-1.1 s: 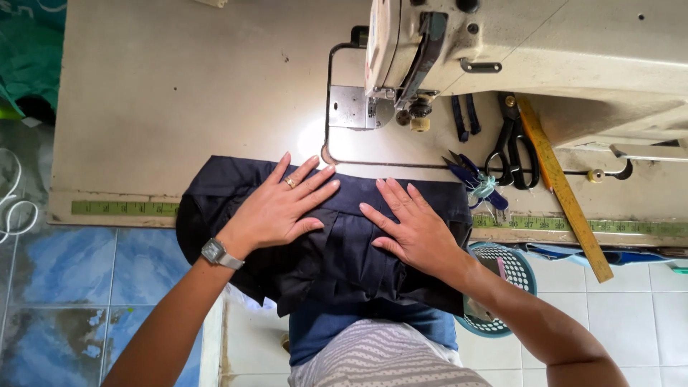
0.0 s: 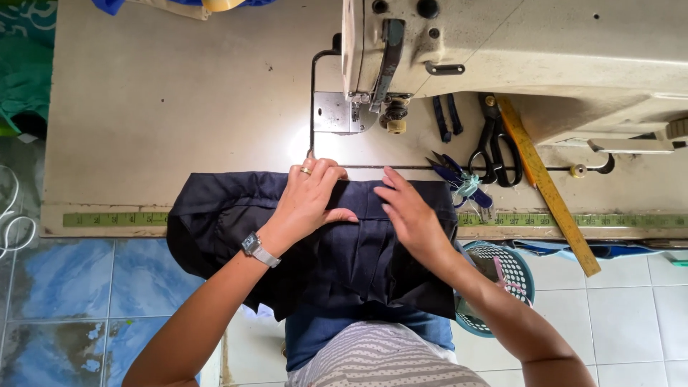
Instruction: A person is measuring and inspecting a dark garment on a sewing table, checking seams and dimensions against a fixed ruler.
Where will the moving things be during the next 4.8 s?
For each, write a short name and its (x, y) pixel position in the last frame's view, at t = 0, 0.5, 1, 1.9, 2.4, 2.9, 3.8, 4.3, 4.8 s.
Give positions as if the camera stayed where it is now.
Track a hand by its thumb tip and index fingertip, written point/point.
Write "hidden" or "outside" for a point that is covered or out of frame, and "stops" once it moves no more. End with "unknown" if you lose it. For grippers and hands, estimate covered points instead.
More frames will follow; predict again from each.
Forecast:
dark navy trousers: (317, 245) (313, 259) (318, 297) (306, 340) (318, 328) (315, 323) (264, 320) (214, 203) (162, 79)
left hand: (357, 222)/(345, 179) (349, 226)/(335, 204) (313, 285)/(327, 257) (273, 378)/(310, 350) (298, 347)/(320, 328) (288, 365)/(281, 369) (227, 361)/(234, 343) unknown
right hand: (383, 206)/(374, 189) (383, 222)/(386, 207) (382, 264)/(373, 256) (357, 348)/(349, 338) (367, 332)/(352, 319) (384, 312)/(388, 302) (277, 301)/(277, 294) unknown

